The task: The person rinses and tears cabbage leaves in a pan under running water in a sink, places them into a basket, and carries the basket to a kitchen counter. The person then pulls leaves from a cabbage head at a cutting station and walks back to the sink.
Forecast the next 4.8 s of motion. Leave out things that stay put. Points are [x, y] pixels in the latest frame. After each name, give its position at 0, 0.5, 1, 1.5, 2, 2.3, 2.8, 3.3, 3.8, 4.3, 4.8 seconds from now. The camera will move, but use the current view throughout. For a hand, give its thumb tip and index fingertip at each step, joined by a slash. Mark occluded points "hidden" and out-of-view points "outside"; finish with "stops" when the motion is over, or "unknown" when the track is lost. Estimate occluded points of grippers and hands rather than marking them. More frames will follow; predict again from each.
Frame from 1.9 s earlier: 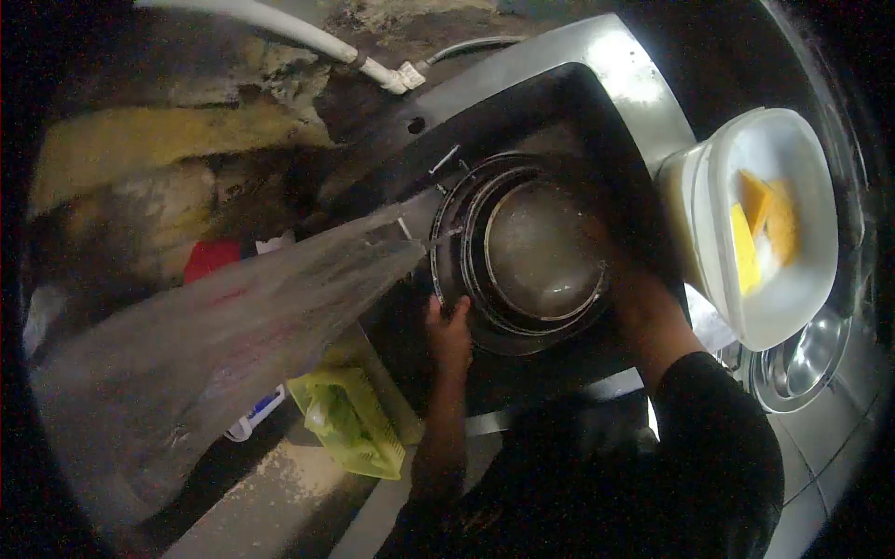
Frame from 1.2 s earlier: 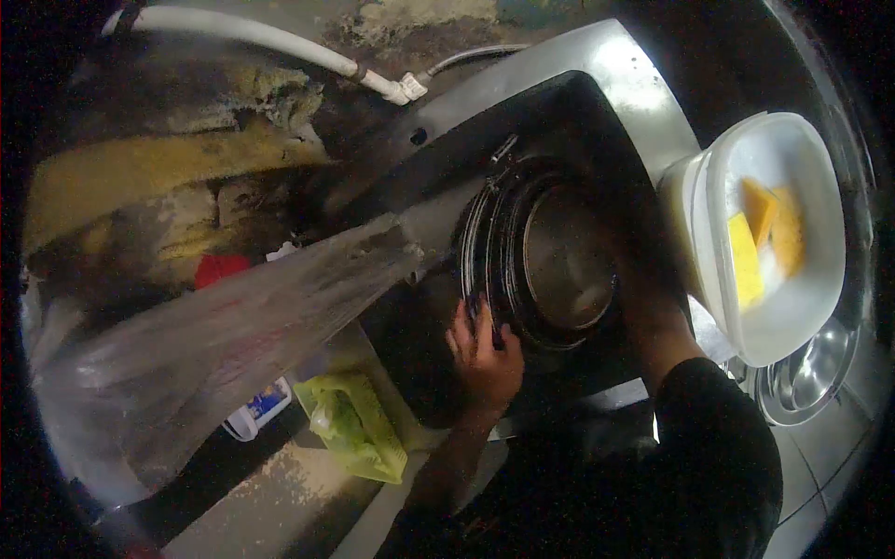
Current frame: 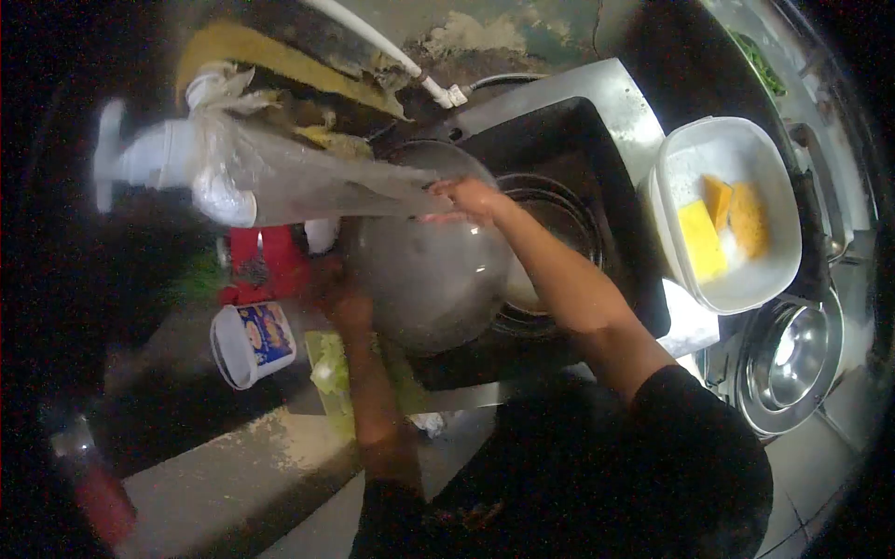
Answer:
wide metal pan: [427, 252] [521, 261] [510, 263] [478, 255] [470, 237] [465, 259] [496, 256] [515, 277] [517, 277] [527, 273] [527, 273]
green plastic basket: [343, 380] [343, 380] [343, 380] [343, 380] [343, 380] [343, 380] [343, 380] [343, 380] [351, 383] [412, 334] [430, 283]
pile of cabbage leaves: [333, 375] [333, 375] [333, 375] [333, 375] [333, 375] [333, 375] [333, 375] [333, 375] [350, 376] [427, 319] [531, 283]
left hand: [352, 270]/[343, 270] [436, 271]/[429, 270] [426, 275]/[420, 272] [402, 301]/[395, 306] [388, 296]/[378, 290] [384, 297]/[373, 289] [411, 288]/[405, 298] [444, 323]/[436, 315] [372, 434]/[374, 423] [415, 385]/[360, 374] [425, 346]/[378, 337]
right hand: [442, 201]/[429, 195] [464, 266]/[460, 246] [515, 288]/[504, 261] [432, 220]/[426, 228] [430, 206]/[429, 204] [425, 218]/[422, 220] [434, 242]/[431, 252] [436, 218]/[446, 232] [436, 220]/[433, 213] [502, 241]/[506, 240] [507, 231]/[511, 217]

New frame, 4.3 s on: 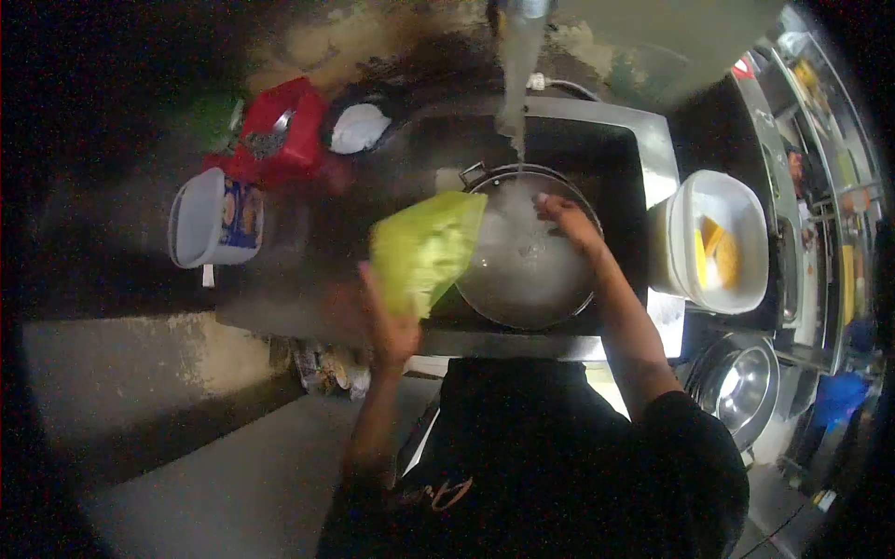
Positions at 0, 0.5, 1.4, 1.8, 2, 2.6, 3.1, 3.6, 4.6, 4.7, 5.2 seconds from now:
green plastic basket: [424, 254] [457, 214] [375, 194] [336, 273] [342, 266] stops
pile of cabbage leaves: [432, 252] [533, 257] stops
white-stemmed cabbage piece: hidden hidden hidden [514, 212] [501, 187] [552, 166] [536, 164] [535, 161] [540, 175] [539, 170] [534, 153]
left hand: [414, 302]/[366, 267] [439, 266]/[401, 236] [348, 268]/[340, 257] [318, 338]/[299, 332] [337, 302]/[313, 290] [541, 160]/[534, 160] [532, 164]/[520, 154] [530, 161]/[527, 162] [534, 166]/[532, 167] [526, 161]/[523, 161] [519, 144]/[521, 143]
right hand: [544, 200]/[537, 205] [550, 194]/[551, 188] [542, 173]/[527, 170] [514, 215]/[523, 200] [509, 194]/[509, 181] [552, 172]/[548, 162] [537, 173]/[532, 161] [534, 170]/[527, 163] [552, 180]/[545, 168] [559, 172]/[554, 160] [531, 180]/[535, 161]

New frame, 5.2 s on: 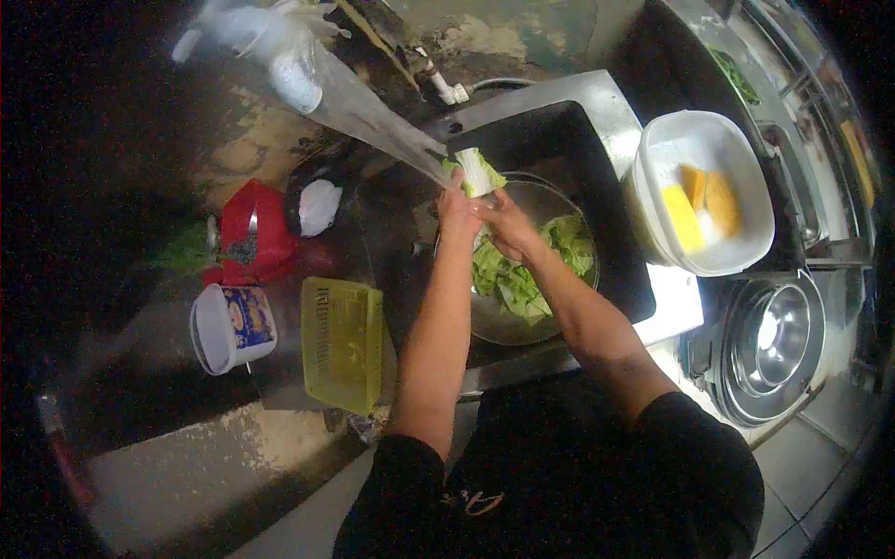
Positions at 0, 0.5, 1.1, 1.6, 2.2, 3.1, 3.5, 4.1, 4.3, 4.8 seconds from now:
green plastic basket: [343, 342] [343, 342] [343, 342] [343, 342] [343, 342] [343, 342] [343, 342] [419, 230] [423, 228] [410, 253]
white-stemmed cabbage piece: [475, 173] [465, 194] [449, 205] [485, 174] [345, 323] [343, 337] hidden hidden hidden hidden
white-stemmed cabbage piece: hidden hidden hidden hidden [444, 187] [483, 185] [337, 317] hidden hidden hidden
large green cabbage leaf: hidden hidden hidden hidden hidden hidden [481, 224] [462, 205] [464, 204] [485, 197]
left hand: [457, 170]/[461, 166] [453, 200]/[436, 164] [424, 191]/[424, 176] [476, 184]/[468, 181] [343, 332]/[325, 331] [481, 192]/[472, 192] [336, 315]/[323, 303] [430, 241]/[392, 228] [421, 265]/[395, 240] [380, 288]/[366, 275]
right hand: [474, 208]/[476, 183] [486, 189]/[475, 182] [482, 195]/[472, 189] [500, 231]/[503, 222] [443, 181]/[436, 181] [490, 251]/[499, 229] [489, 227]/[481, 219] [467, 189]/[457, 186] [463, 185]/[452, 189] [496, 168]/[472, 166]

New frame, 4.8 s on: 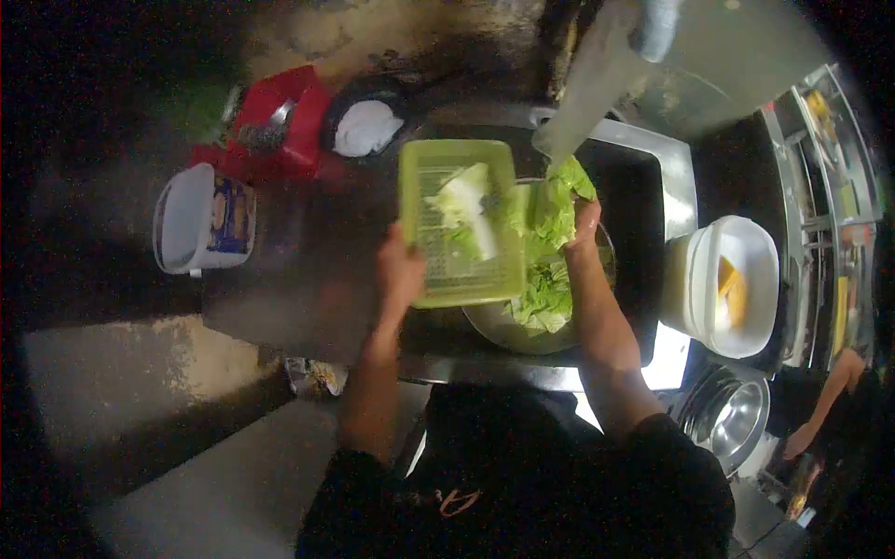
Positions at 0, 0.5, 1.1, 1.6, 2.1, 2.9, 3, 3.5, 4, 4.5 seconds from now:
green plastic basket: [460, 221] [335, 257] stops
large green cabbage leaf: [559, 203] [543, 198] [570, 202] [558, 205] [566, 199] [584, 210] [577, 213] [547, 206] [531, 205] [546, 228]
left hand: [416, 245]/[405, 224] [460, 239]/[433, 208] [576, 208]/[574, 208] [559, 193]/[554, 181] [558, 193]/[564, 176] [584, 222]/[594, 219] [590, 258]/[603, 251] [518, 212]/[507, 206] [522, 188]/[526, 192] [525, 185]/[526, 190]
right hand: [583, 182]/[562, 169] [564, 178]/[539, 167] [586, 229]/[574, 222] [570, 227]/[568, 215] [544, 236]/[539, 226] [589, 203]/[564, 200] [583, 197]/[557, 185] [603, 173]/[559, 151] [551, 195]/[542, 169] [564, 227]/[562, 202]

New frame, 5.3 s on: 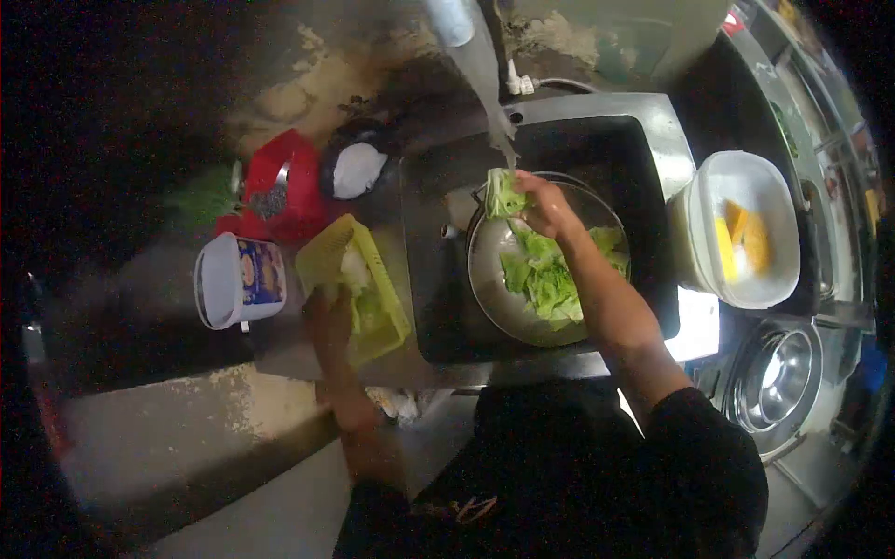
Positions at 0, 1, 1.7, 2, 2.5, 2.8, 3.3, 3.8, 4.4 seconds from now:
green cabbage leaf: [505, 194] [536, 194] [513, 201] [525, 203] [530, 204] [521, 199] [429, 220] [354, 303] [361, 305]
left hand: [338, 287]/[327, 277] [518, 188]/[520, 176] [513, 201]/[508, 192] [525, 201]/[516, 194] [490, 184]/[486, 181] [515, 197]/[512, 190] [426, 219]/[418, 206] [358, 307]/[333, 294] [538, 201]/[537, 195]
right hand: [513, 180]/[500, 176] [568, 186]/[556, 188] [514, 201]/[510, 200] [530, 201]/[528, 203] [543, 198]/[541, 205] [537, 179]/[525, 184] [455, 221]/[450, 192] [543, 242]/[537, 231] [559, 193]/[544, 180]

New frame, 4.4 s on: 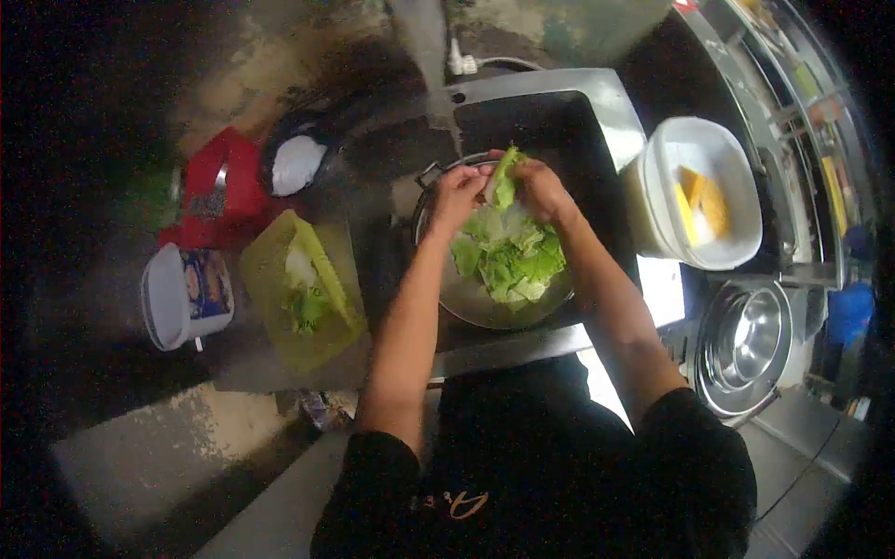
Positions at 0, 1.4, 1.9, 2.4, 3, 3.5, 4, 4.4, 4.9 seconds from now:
green cabbage leaf: [503, 179] [498, 165] [481, 173] [272, 295] [307, 304] hidden hidden hidden hidden
white-stemmed cabbage piece: hidden hidden hidden hidden [466, 178] [490, 161] [367, 223] hidden hidden
green cabbage leaf: hidden hidden hidden hidden hidden hidden [460, 241] [450, 169] [489, 171]
left hand: [485, 179]/[484, 173] [485, 155]/[478, 158] [480, 177]/[476, 173] [283, 296]/[269, 286] [460, 177]/[458, 173] [482, 157]/[478, 151] [352, 218]/[350, 204] [313, 257]/[293, 244] [475, 157]/[470, 149]
right hand: [507, 169]/[491, 158] [512, 163]/[510, 154] [497, 169]/[488, 164] [474, 212]/[479, 197] [476, 175]/[465, 167] [509, 206]/[503, 196] [461, 253]/[461, 241] [456, 165]/[450, 149] [507, 172]/[497, 155]

